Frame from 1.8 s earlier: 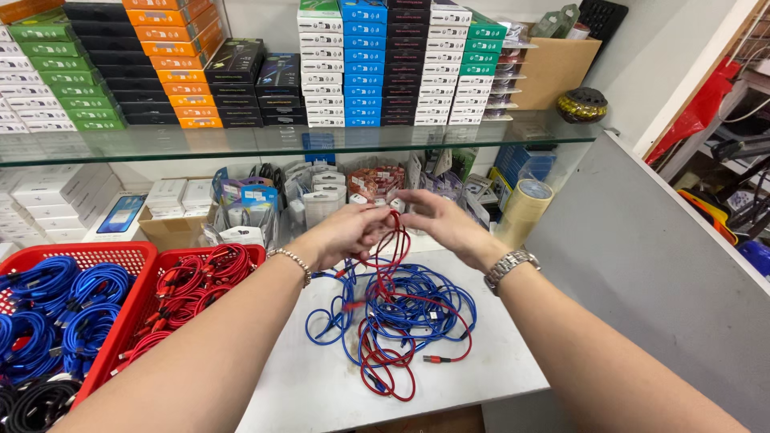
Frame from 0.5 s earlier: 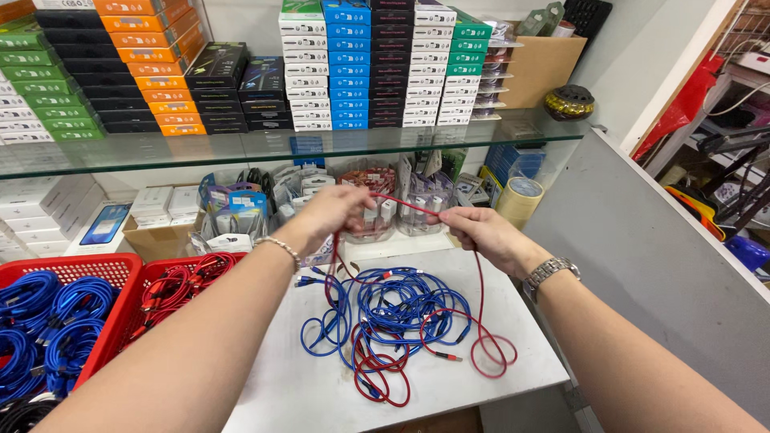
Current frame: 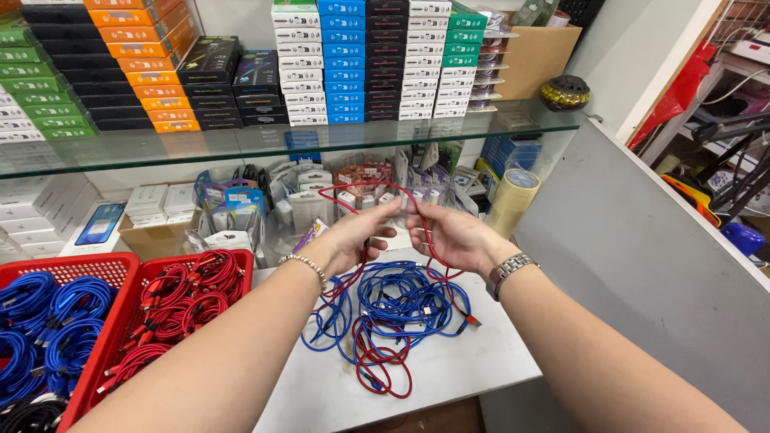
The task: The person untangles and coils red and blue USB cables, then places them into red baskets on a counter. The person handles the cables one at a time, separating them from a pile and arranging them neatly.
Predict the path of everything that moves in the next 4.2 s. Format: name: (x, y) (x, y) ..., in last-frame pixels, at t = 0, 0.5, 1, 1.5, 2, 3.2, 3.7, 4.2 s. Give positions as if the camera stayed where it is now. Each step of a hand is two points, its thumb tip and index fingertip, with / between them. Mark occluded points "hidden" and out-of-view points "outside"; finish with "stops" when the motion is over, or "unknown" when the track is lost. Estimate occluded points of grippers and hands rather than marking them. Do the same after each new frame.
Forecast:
red braided USB cable: (379, 204) (348, 203) (377, 208) (378, 227) (371, 163) (364, 198) (369, 237) (368, 224)
left hand: (393, 201)/(402, 218) (300, 173)/(311, 179) (390, 211)/(391, 223) (376, 199)/(374, 222) (328, 171)/(340, 194) (352, 161)/(371, 164) (372, 204)/(380, 231) (366, 206)/(366, 236)
right hand: (421, 207)/(406, 216) (443, 243)/(456, 272) (411, 233)/(402, 225) (391, 219)/(383, 233) (463, 168)/(456, 174) (374, 268)/(360, 278) (430, 194)/(422, 201) (398, 206)/(382, 218)

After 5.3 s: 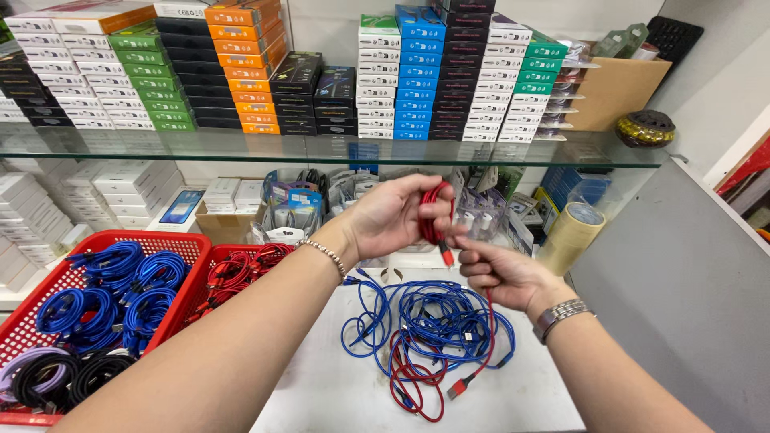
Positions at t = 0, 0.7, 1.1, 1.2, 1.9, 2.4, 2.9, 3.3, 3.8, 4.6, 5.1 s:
red braided USB cable: (433, 219) (405, 249) (391, 234) (384, 227) (429, 264) (348, 258) (257, 288) (258, 298) stops
blue braided USB cable: (455, 322) (455, 322) (455, 322) (455, 322) (455, 322) (455, 322) (455, 322) (455, 322) (455, 322) (497, 313) (504, 314)
left hand: (433, 175)/(443, 197) (414, 221)/(406, 243) (396, 199)/(409, 209) (396, 208)/(408, 224) (442, 244)/(432, 253) (339, 260)/(329, 246) (217, 286)/(215, 279) (210, 297)/(210, 283) (291, 247)/(288, 245) (451, 291)/(449, 295) (463, 314)/(466, 303)
right hand: (461, 236)/(452, 240) (459, 238)/(446, 245) (402, 272)/(399, 273) (396, 267)/(396, 263) (438, 250)/(436, 252) (363, 258)/(361, 256) (248, 282)/(257, 272) (245, 288)/(255, 276) (309, 264)/(314, 263) (478, 340)/(483, 340) (494, 326)/(499, 323)

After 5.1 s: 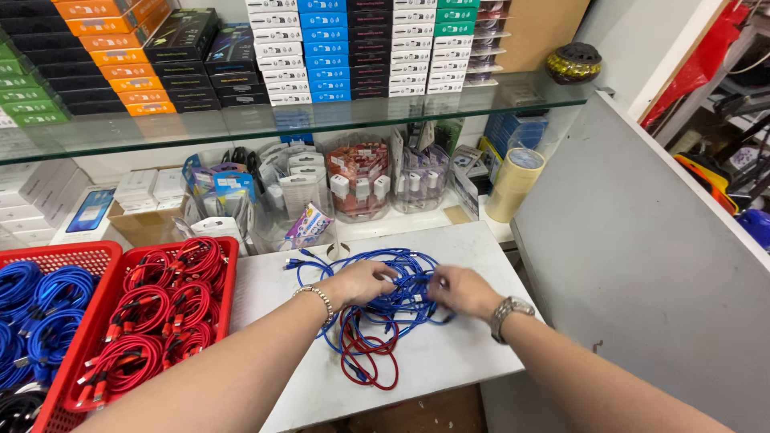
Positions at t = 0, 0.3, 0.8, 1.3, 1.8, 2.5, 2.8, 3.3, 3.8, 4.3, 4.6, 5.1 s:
blue braided USB cable: (409, 292) (414, 201) (403, 170) (390, 191) (409, 181) (423, 187) (450, 212) (385, 193) (426, 215) (352, 205) (338, 208) (368, 235)
left hand: (398, 288)/(401, 276) (388, 274)/(390, 281) (337, 163)/(346, 170) (377, 206)/(386, 211) (358, 247)/(361, 221) (311, 211)/(302, 221) (300, 265)/(293, 247) (335, 174)/(345, 180) (398, 213)/(374, 193) (349, 198)/(363, 208) (233, 167)/(245, 171) (316, 189)/(329, 196)
right hand: (429, 295)/(434, 292) (464, 137)/(455, 138) (462, 232)/(484, 207) (399, 194)/(408, 129) (459, 138)/(450, 152) (508, 177)/(499, 190) (500, 179)/(488, 188) (445, 212)/(432, 225) (444, 188)/(437, 189) (381, 210)/(382, 218) (447, 220)/(467, 263) (411, 252)/(423, 221)

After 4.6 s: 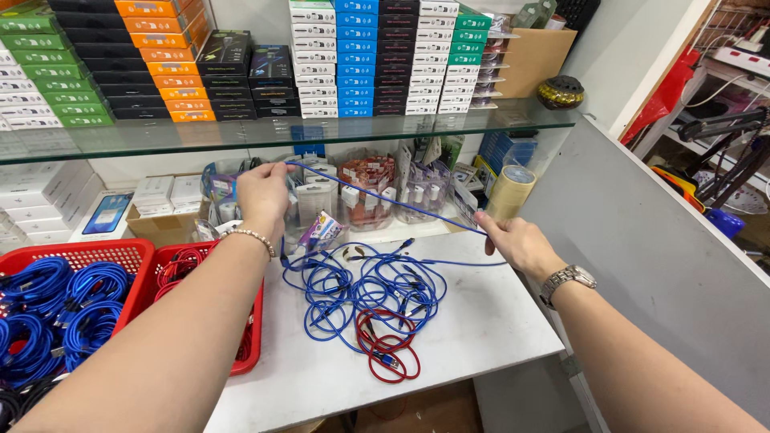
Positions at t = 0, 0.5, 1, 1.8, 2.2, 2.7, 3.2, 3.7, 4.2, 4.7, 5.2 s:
blue braided USB cable: (385, 200) (413, 222) (395, 204) (378, 171) (371, 217) (395, 190) (409, 221) (376, 229) (370, 176) (329, 219) (392, 164)
left hand: (282, 164)/(291, 169) (359, 185)/(368, 192) (345, 198)/(344, 212) (363, 118)/(380, 120) (361, 221)/(367, 236) (398, 153)/(412, 163) (403, 184)/(418, 200) (386, 218)/(382, 240) (379, 139)/(392, 146) (344, 239)/(325, 230) (369, 125)/(383, 130)
right hand: (474, 215)/(489, 255) (442, 243)/(448, 218) (443, 210)/(437, 221) (379, 232)/(369, 247) (414, 202)/(413, 220) (380, 255)/(364, 267) (435, 203)/(439, 218) (431, 215)/(426, 231) (394, 245)/(381, 263) (444, 234)/(424, 254) (446, 237)/(434, 251)

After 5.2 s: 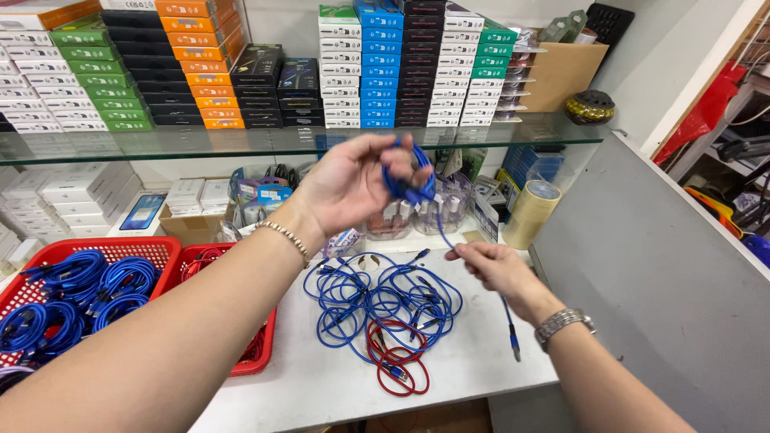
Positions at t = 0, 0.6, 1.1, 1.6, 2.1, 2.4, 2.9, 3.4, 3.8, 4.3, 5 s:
blue braided USB cable: (409, 174) (387, 243) (371, 222) (400, 237) (437, 239) (422, 248) (373, 246) (251, 249) (144, 252) (128, 268) (135, 277)
left hand: (388, 136)/(401, 141) (395, 215)/(394, 238) (381, 199)/(391, 205) (411, 201)/(425, 230) (428, 232)/(436, 231) (421, 241)/(415, 235) (356, 243)/(355, 238) (228, 247)/(232, 243) (116, 253)/(120, 250) (113, 278)/(104, 272) (240, 219)/(243, 217)
right hand: (460, 249)/(448, 262) (461, 222)/(451, 229) (382, 242)/(368, 250) (418, 230)/(405, 218) (447, 227)/(432, 226) (430, 245)/(427, 245) (388, 243)/(387, 239) (270, 243)/(268, 246) (165, 244)/(174, 237) (152, 261)/(155, 249) (249, 234)/(251, 228)

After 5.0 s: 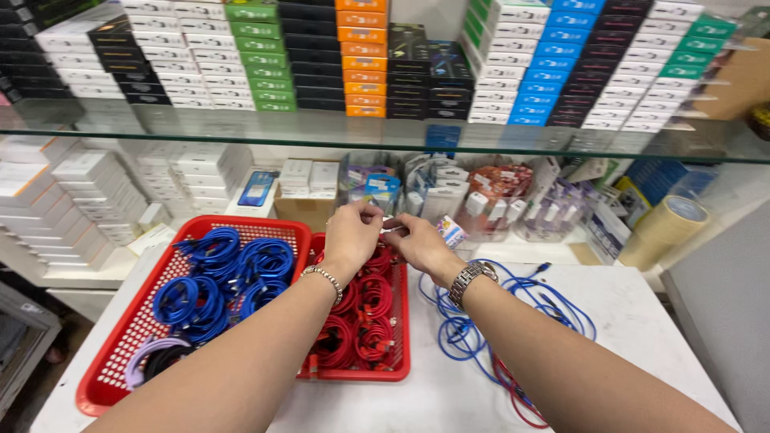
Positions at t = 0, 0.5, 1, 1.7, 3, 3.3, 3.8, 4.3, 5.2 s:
red braided USB cable: (517, 395) (517, 395) (517, 395) (532, 333) (657, 277) (628, 264) (639, 267) (616, 268) (648, 223)
left hand: (378, 217)/(378, 215) (513, 251)/(509, 251) (488, 328)/(480, 329) (532, 300)/(525, 302) (536, 229)/(528, 227) (614, 226)/(614, 236) (495, 243)/(475, 243) (586, 217)/(574, 235) (581, 203)/(568, 227)
right hand: (387, 235)/(383, 227) (549, 301)/(545, 303) (546, 335)/(547, 332) (562, 329)/(552, 301) (706, 225)/(682, 228) (698, 213)/(670, 226) (760, 214)/(735, 217) (711, 249)/(701, 274) (691, 234)/(666, 240)

